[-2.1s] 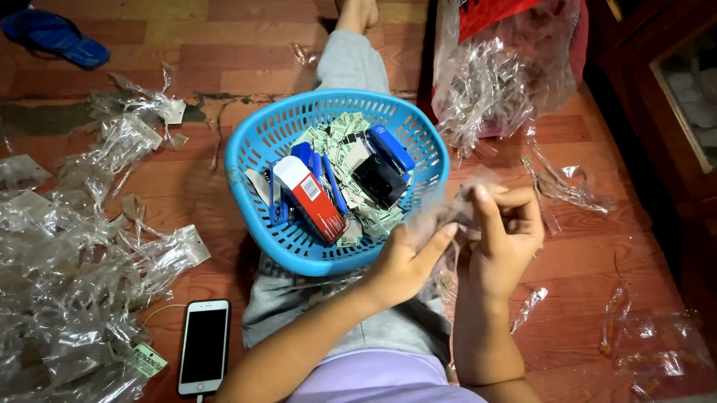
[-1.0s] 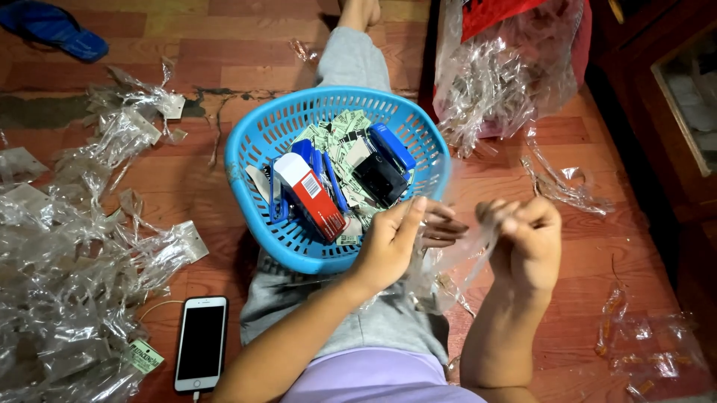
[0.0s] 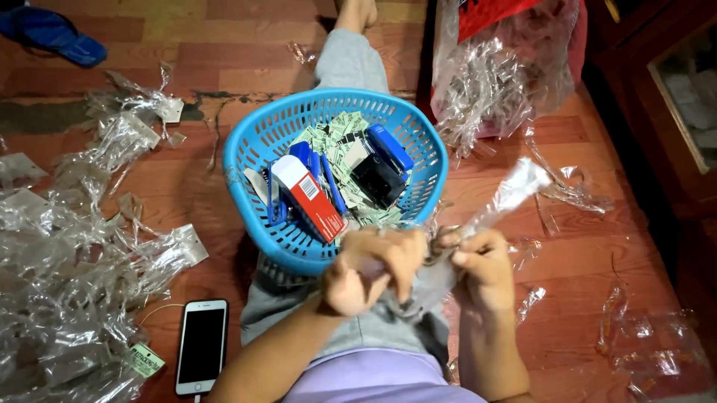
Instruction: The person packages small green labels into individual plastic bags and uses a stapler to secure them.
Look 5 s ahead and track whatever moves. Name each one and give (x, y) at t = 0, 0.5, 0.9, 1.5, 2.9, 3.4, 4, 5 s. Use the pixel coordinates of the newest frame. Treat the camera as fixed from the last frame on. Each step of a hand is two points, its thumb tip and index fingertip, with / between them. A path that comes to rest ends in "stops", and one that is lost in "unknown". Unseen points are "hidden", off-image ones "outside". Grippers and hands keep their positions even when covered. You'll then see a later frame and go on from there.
bunch of clear plastic packets: (454, 252) (440, 268) (460, 269) (422, 240) (408, 255) (393, 230) (369, 227) (391, 232)
green paper label: hidden hidden hidden hidden (427, 202) (407, 175) (366, 177) (385, 198)
blue stapler: (391, 147) (391, 147) (391, 147) (391, 147) (391, 147) (391, 147) (384, 135) (453, 170)
left hand: (340, 262)/(396, 297) (467, 232)/(477, 224) (475, 253)/(480, 238) (432, 216)/(435, 215) (432, 220)/(434, 214) (420, 192)/(401, 219) (377, 179)/(367, 206) (391, 200)/(391, 196)
right hand: (453, 263)/(463, 265) (434, 297)/(444, 288) (491, 254)/(504, 248) (496, 215)/(514, 177) (437, 203)/(472, 213) (421, 177)/(461, 159) (392, 146)/(396, 137) (510, 154)/(442, 159)

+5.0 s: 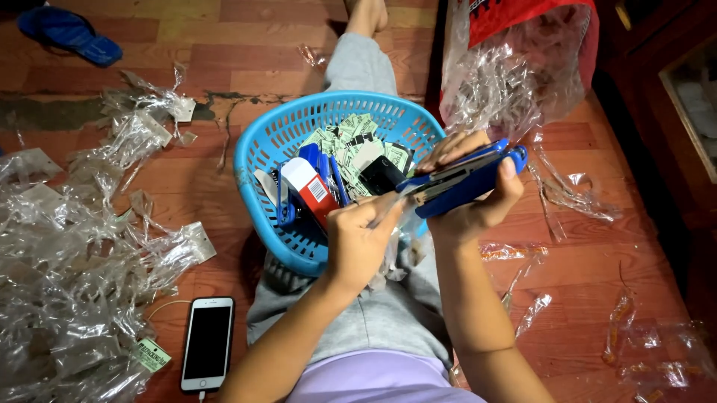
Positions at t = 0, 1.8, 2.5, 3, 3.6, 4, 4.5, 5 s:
blue stapler: (462, 179) (404, 154) stops
bunch of clear plastic packets: hidden (445, 219) (458, 272) (432, 231) (341, 214) (395, 237) (365, 219) (454, 287)
left hand: (398, 206)/(398, 202) (79, 227)/(69, 246) (466, 314)/(473, 234) (432, 234)/(431, 217) (332, 164)/(359, 181) (421, 223)/(417, 217) (346, 188)/(361, 182) (452, 297)/(470, 293)
right hand: (519, 164)/(450, 167) (431, 224)/(450, 212) (461, 293)/(454, 276) (455, 236)/(455, 219) (451, 263)/(446, 233) (431, 253)/(436, 219) (449, 285)/(466, 253) (451, 309)/(470, 291)

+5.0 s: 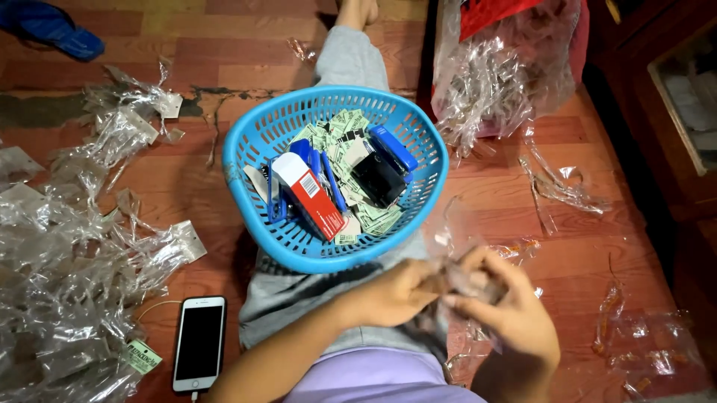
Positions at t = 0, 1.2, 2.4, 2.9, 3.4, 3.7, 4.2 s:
bunch of clear plastic packets: (448, 280) (389, 225) (437, 245) (430, 261) (439, 263) (429, 243) (378, 225)
left hand: (447, 291)/(465, 286) (408, 209)/(417, 202) (432, 228)/(435, 228) (436, 227)/(430, 261) (423, 229)/(436, 255) (443, 232)/(445, 207) (391, 203)/(395, 195)
right hand: (446, 302)/(464, 284) (445, 246)/(452, 251) (474, 227)/(488, 234) (451, 221)/(467, 224) (467, 221)/(481, 224) (433, 214)/(449, 215) (367, 186)/(383, 178)

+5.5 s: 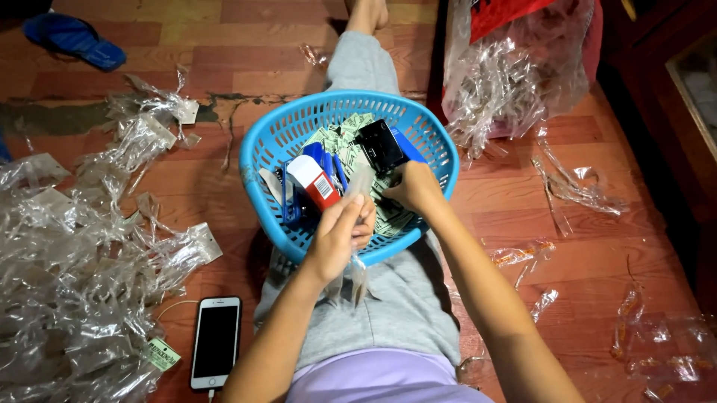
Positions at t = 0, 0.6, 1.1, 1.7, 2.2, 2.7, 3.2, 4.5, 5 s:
blue stapler: (408, 147) (408, 147) (408, 147) (408, 147) (408, 147) (408, 147) (406, 143) (416, 171) (388, 171)
bunch of clear plastic packets: (355, 229) (357, 230) (356, 230) (370, 235) (393, 252) (367, 243) (359, 243) (378, 261) (354, 238)
green paper label: hidden hidden (391, 190) (433, 195) (427, 206) (393, 184) (379, 179) (377, 193) (349, 163)
left hand: (361, 196)/(369, 215) (360, 198)/(370, 217) (359, 194)/(368, 213) (375, 201)/(391, 220) (403, 223)/(417, 236) (371, 196)/(377, 193) (358, 191)/(362, 191) (380, 192)/(378, 191) (336, 189)/(347, 194)
right hand: (384, 192)/(394, 189) (386, 190)/(403, 179) (399, 199)/(396, 187) (409, 196)/(418, 160) (403, 210)/(422, 207) (472, 137)/(425, 127) (401, 161)/(414, 156) (453, 142)/(411, 159) (371, 154)/(377, 162)

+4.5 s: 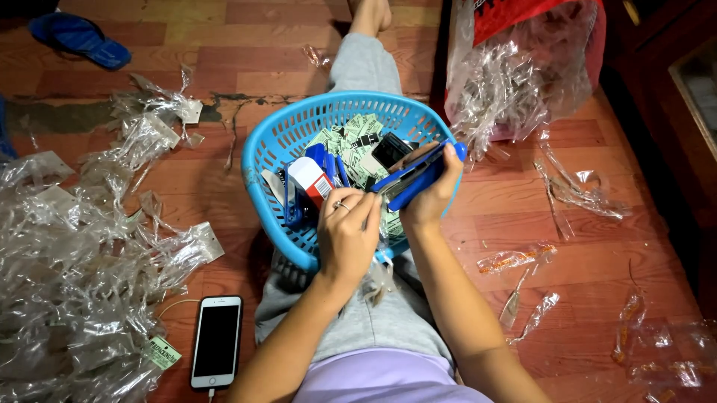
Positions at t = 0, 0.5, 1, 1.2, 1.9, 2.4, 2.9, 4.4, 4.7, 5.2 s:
blue stapler: (417, 175) (389, 174) (398, 183) stops
black hole punch: (391, 151) (391, 151) (394, 152) (405, 145) (399, 175) (398, 175) (417, 149) stops
bunch of clear plastic packets: (378, 263) (354, 240) (345, 246) (348, 248) (358, 255) (360, 255) (357, 243) (371, 233) stops
green paper label: (378, 196) (350, 166) (351, 173) (364, 178) (373, 184) (372, 185) (354, 177) hidden hidden hidden
bunch of clear plastic packets: hidden hidden hidden hidden hidden hidden hidden (450, 268) (427, 230) (447, 235)
left hand: (381, 195)/(379, 193) (336, 191)/(347, 196) (331, 189)/(343, 196) (341, 193)/(349, 199) (366, 200)/(365, 197) (359, 198)/(365, 200) (338, 194)/(330, 175) (438, 246)/(469, 232) (426, 216)/(452, 208) (444, 249)/(456, 205)
right hand: (455, 145)/(412, 162) (372, 156)/(378, 164) (402, 154)/(404, 147) (415, 141)/(414, 132) (393, 170)/(399, 167) (394, 151)/(397, 165) (509, 147)/(504, 141) (448, 280)/(457, 244) (437, 288)/(438, 244) (458, 232)/(438, 231)

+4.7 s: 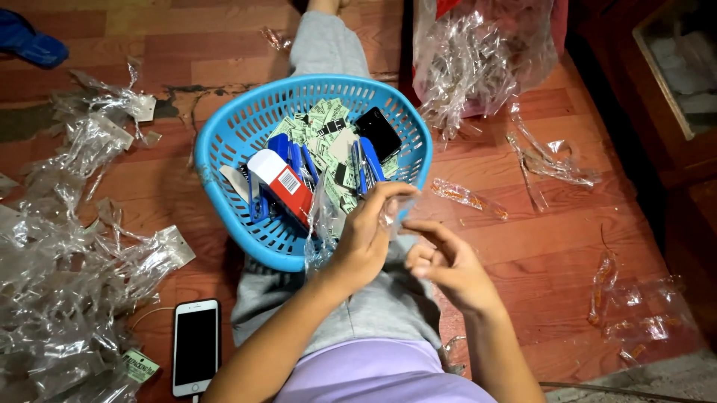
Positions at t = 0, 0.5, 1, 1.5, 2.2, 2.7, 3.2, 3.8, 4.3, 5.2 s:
bunch of clear plastic packets: (394, 218) (418, 220) (432, 238) (419, 235) (374, 216) (387, 233) (445, 260) (386, 222) (396, 233) (386, 217)
left hand: (392, 203)/(418, 193) (414, 236)/(420, 190) (452, 313)/(480, 273) (432, 251)/(397, 215) (396, 210)/(390, 201) (414, 217)/(421, 224) (441, 284)/(452, 242) (412, 219)/(407, 208) (401, 211)/(428, 212) (406, 214)/(409, 198)
right hand: (412, 274)/(411, 229) (432, 215)/(412, 215) (428, 226)/(413, 223) (394, 244)/(386, 239) (411, 277)/(419, 268) (450, 232)/(447, 236) (410, 253)/(404, 255) (420, 265)/(429, 256) (421, 257)/(417, 250) (430, 183)/(438, 183)

